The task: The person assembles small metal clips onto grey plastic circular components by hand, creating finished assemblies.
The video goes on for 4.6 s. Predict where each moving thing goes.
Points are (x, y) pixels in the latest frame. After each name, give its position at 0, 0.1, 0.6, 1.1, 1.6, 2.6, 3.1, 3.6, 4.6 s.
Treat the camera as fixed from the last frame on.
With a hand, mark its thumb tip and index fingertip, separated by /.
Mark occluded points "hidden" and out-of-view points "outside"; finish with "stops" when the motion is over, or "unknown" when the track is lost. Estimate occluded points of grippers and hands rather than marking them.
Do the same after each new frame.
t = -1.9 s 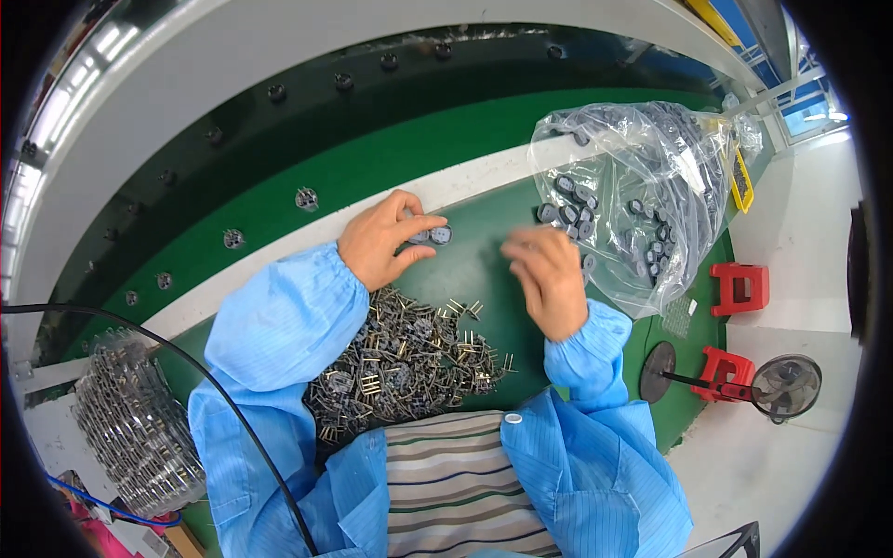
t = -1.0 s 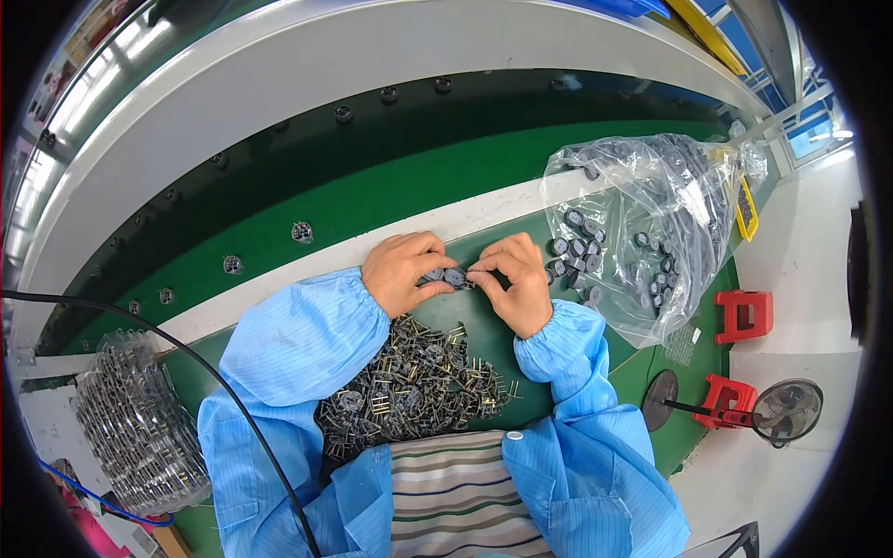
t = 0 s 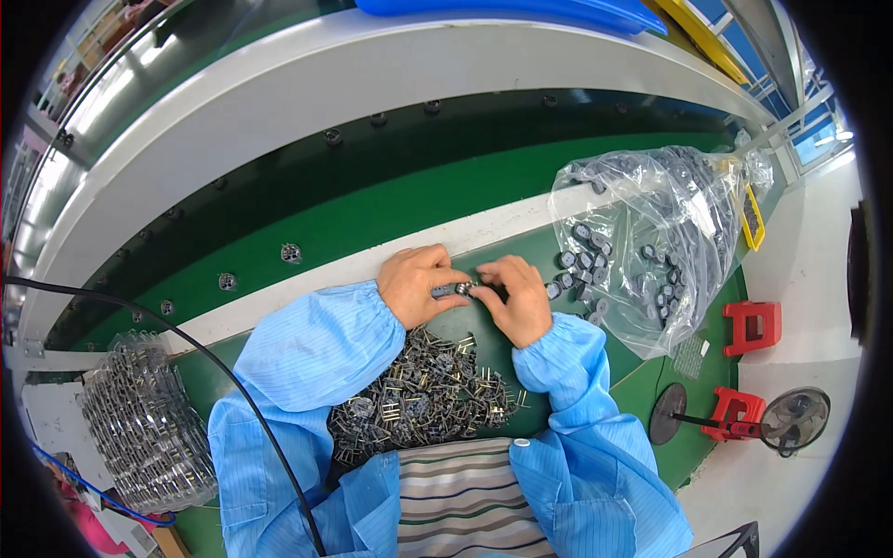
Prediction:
grey round plastic cap: (462, 289) (466, 293) (383, 211) (215, 280) stops
grey round plastic cap: (442, 290) (444, 292) (426, 293) (445, 288) (453, 290) (453, 290) (449, 287) (406, 226) (279, 254)
small pronged metal clip: (463, 287) (466, 290) (383, 208) (215, 279) stops
small pronged metal clip: hidden hidden (487, 293) (478, 294) (482, 295) (488, 289) (451, 285) (407, 226) (279, 253)
left hand: (462, 305)/(464, 281) (463, 306)/(464, 282) (383, 222)/(375, 200) (441, 307)/(444, 287) (442, 281)/(448, 269) (459, 309)/(458, 265) (448, 305)/(447, 278) (405, 241)/(397, 222) (461, 301)/(469, 288)
right hand: (476, 291)/(485, 283) (480, 300)/(491, 287) (488, 282)/(490, 277) (479, 293)/(479, 284) (475, 290)/(478, 280) (487, 284)/(490, 278) (461, 283)/(466, 279) (434, 316)/(433, 312) (499, 322)/(502, 314)

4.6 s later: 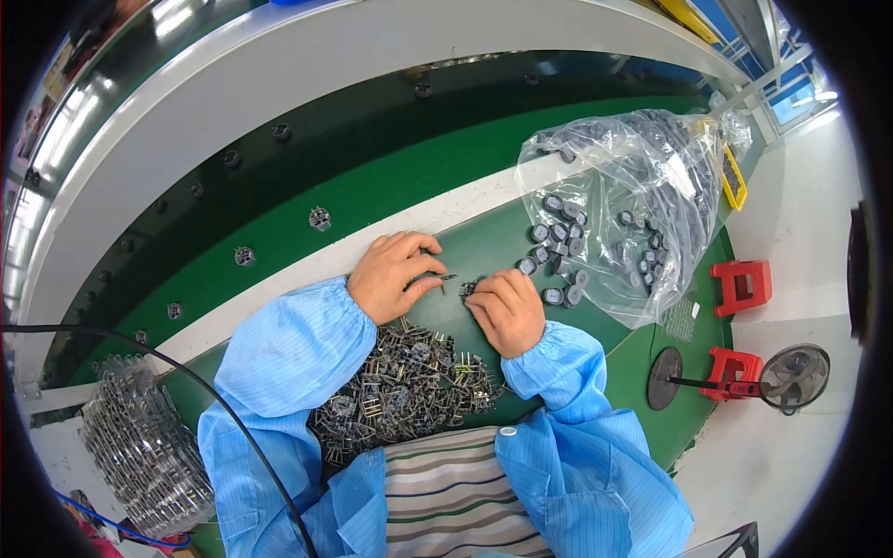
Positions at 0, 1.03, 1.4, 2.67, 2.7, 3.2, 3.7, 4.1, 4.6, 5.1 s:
grey round plastic cap: hidden (440, 271) (431, 270) (341, 206) (335, 202) (300, 216) stops
grey round plastic cap: hidden (419, 264) (414, 268) (398, 280) (398, 280) (402, 277) (410, 272) (408, 271) (326, 206) (258, 239)
grey round plastic cap: hidden hidden hidden hidden hidden hidden hidden hidden (527, 234) (409, 263)
small pronged metal clip: (467, 290) (456, 248) (430, 266) (336, 205) (330, 201) (300, 215) stops
small pronged metal clip: hidden (438, 314) (438, 314) (430, 312) (430, 309) (446, 294) (418, 275) (407, 271) (325, 204) (258, 238)
left hand: (433, 287)/(440, 273) (428, 285)/(430, 244) (432, 287)/(430, 260) (355, 217)/(349, 199) (346, 213)/(339, 196) (414, 295)/(416, 264) (417, 290)/(408, 261) (420, 287)/(409, 263) (332, 219)/(320, 196) (417, 287)/(426, 251)
right hand: (475, 305)/(477, 296) (466, 245)/(470, 240) (444, 268)/(450, 260) (438, 310)/(439, 297) (438, 307)/(440, 296) (449, 291)/(448, 282) (424, 270)/(428, 262) (417, 269)/(425, 260) (529, 243)/(531, 225) (451, 349)/(447, 340)

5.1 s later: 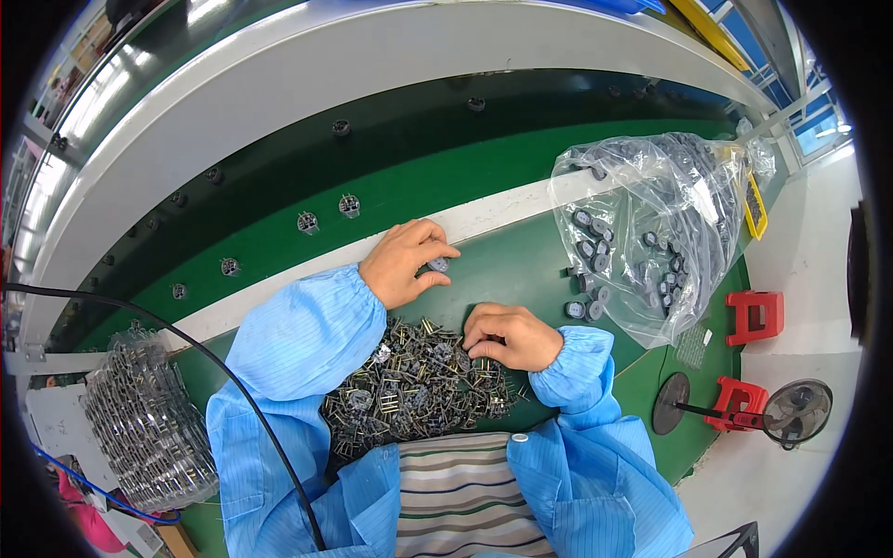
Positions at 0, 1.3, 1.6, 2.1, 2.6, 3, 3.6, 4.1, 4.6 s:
grey round plastic cap: (438, 264) (447, 278) (440, 275) (447, 279) (445, 278) (373, 205) (287, 238) stops
grey round plastic cap: hidden hidden hidden hidden hidden hidden (473, 268) (470, 265) (454, 260)
grey round plastic cap: hidden hidden hidden hidden hidden hidden (452, 262) (451, 267) (433, 256)
small pronged metal clip: hidden (476, 268) (477, 267) (452, 283) (444, 279) (373, 204) (287, 237) stops
left hand: (443, 288)/(456, 254) (439, 307)/(458, 270) (443, 293)/(454, 262) (452, 303)/(447, 269) (453, 295)/(446, 267) (383, 218)/(370, 202) (444, 276)/(440, 259) (439, 288)/(440, 268) (440, 271)/(447, 237)
right hand: (472, 353)/(470, 343) (482, 263)/(486, 257) (489, 260)/(494, 256) (459, 278)/(468, 272) (455, 276)/(460, 269) (571, 282)/(576, 260) (462, 277)/(468, 253) (470, 291)/(470, 277) (439, 333)/(429, 318)

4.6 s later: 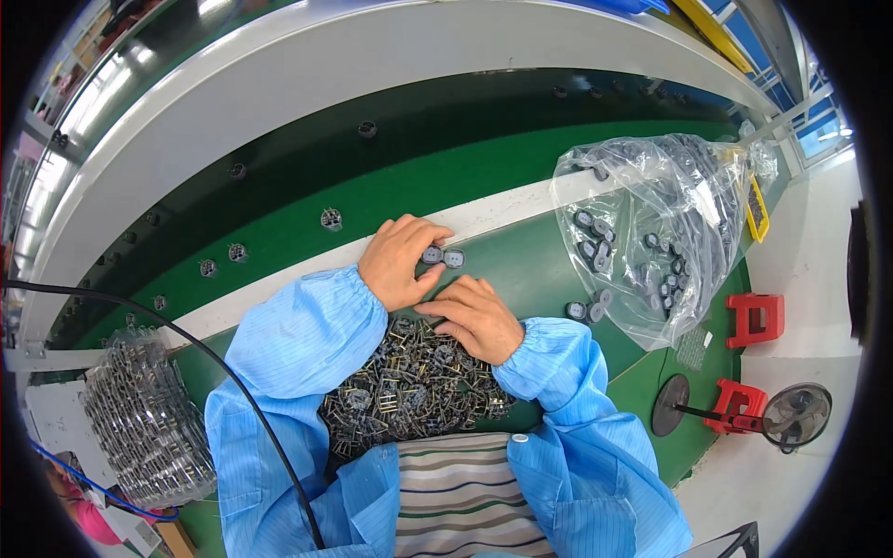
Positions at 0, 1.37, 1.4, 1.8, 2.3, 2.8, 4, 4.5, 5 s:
grey round plastic cap: (453, 259) (447, 271) (448, 271) (447, 265) (371, 252) (277, 235) stops
grey round plastic cap: (433, 255) (433, 271) (434, 271) (419, 275) (400, 279) (434, 273) (439, 283) stops
grey round plastic cap: hidden hidden hidden hidden (573, 308) (471, 253) (462, 245) stops
small pronged metal clip: hidden (445, 271) (446, 271) (444, 266) (357, 249) (277, 234) stops
small pronged metal clip: hidden hidden hidden hidden hidden hidden (469, 292) (444, 292) (434, 287)
left hand: (440, 271)/(447, 236) (450, 289)/(448, 263) (451, 289)/(449, 263) (452, 283)/(448, 261) (374, 230)/(376, 191) (435, 294)/(440, 265) (444, 299)/(450, 267) (438, 302)/(436, 270) (438, 302)/(434, 276)
right hand: (437, 333)/(428, 318) (459, 268)/(464, 263) (459, 267)/(463, 263) (473, 279)/(477, 271) (578, 334)/(592, 299) (486, 267)/(493, 237) (473, 293)/(480, 284) (453, 288)/(459, 280) (447, 287)/(450, 275)

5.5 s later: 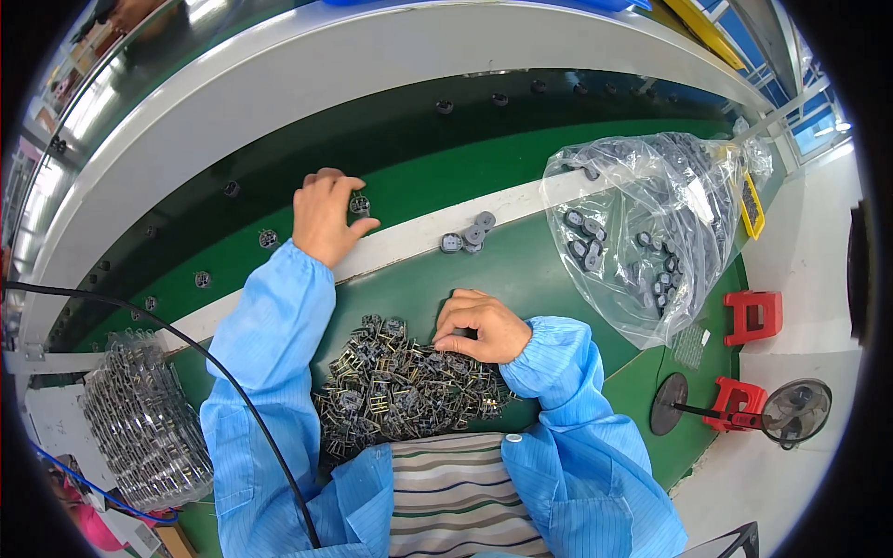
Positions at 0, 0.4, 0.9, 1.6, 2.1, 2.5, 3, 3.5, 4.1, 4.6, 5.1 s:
grey round plastic cap: (360, 205) (273, 242) stops
grey round plastic cap: (472, 246) (472, 246) (444, 274) (443, 269) (440, 274) (434, 275) (371, 209) (271, 242) stops
grey round plastic cap: (451, 243) (444, 253) (424, 272) (423, 267) (425, 271) (421, 275) (394, 283) (413, 283) (430, 267) (440, 270) (438, 271)
small pronged metal clip: (360, 204) (273, 241) stops
small pronged metal clip: hidden hidden (458, 299) (451, 286) (445, 275) (431, 276) (370, 208) (271, 241) stops
small pronged metal clip: hidden hidden hidden hidden hidden hidden hidden (451, 291) (472, 267) (448, 272) (437, 272)
left hand: (368, 216)/(358, 185) (444, 273)/(449, 245) (440, 293)/(441, 264) (439, 283)/(440, 260) (441, 290)/(441, 264) (443, 291)/(441, 267) (381, 221)/(375, 202) (414, 304)/(408, 277) (437, 281)/(434, 250) (439, 284)/(432, 261) (439, 287)/(432, 262)
right hand: (439, 350)/(440, 342) (438, 350)/(438, 343) (469, 291)/(470, 290) (458, 303)/(451, 293) (455, 267)/(460, 262) (449, 272)/(457, 264) (452, 325)/(444, 314) (463, 292)/(468, 283) (491, 269)/(497, 270) (451, 267)/(456, 262) (448, 265)/(452, 259)

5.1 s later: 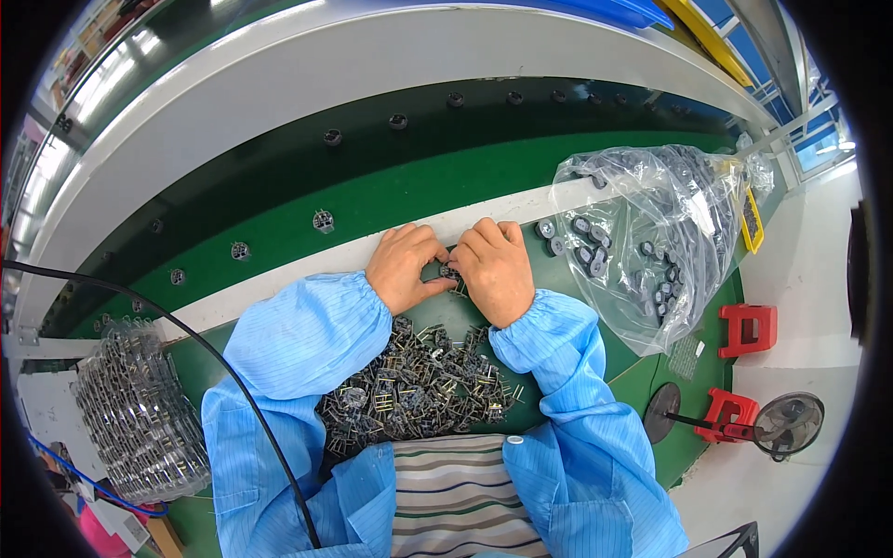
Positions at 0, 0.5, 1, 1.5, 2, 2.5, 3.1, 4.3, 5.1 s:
grey round plastic cap: (448, 271) (451, 273) (448, 265) (383, 238) (326, 216) stops
grey round plastic cap: (557, 246) (557, 246) (557, 246) (494, 253) (451, 251) (457, 268) (451, 269) (400, 196) (386, 202)
grey round plastic cap: (546, 229) (546, 229) (546, 229) (475, 248) (430, 244) (436, 265) (434, 269) (427, 265) hidden
small pronged metal clip: (449, 271) (451, 273) (448, 263) (385, 238) (326, 214) stops
small pronged metal clip: (459, 292) (459, 292) (459, 292) (459, 292) (456, 293) (478, 271) (453, 269) (401, 195) (385, 201)
left hand: (446, 287)/(440, 261) (447, 287)/(442, 264) (444, 281)/(441, 259) (418, 232)/(415, 189) (438, 258)/(437, 235) (446, 285)/(449, 259) (452, 290)/(453, 260) (407, 212)/(393, 192) (470, 288)/(478, 255)
right hand: (457, 265)/(462, 259) (461, 268)/(465, 261) (479, 255)/(483, 235) (484, 251)/(489, 234) (459, 301)/(469, 291) (482, 273)/(490, 265) (459, 269)/(467, 263) (506, 311)/(509, 302) (504, 259)/(504, 258)

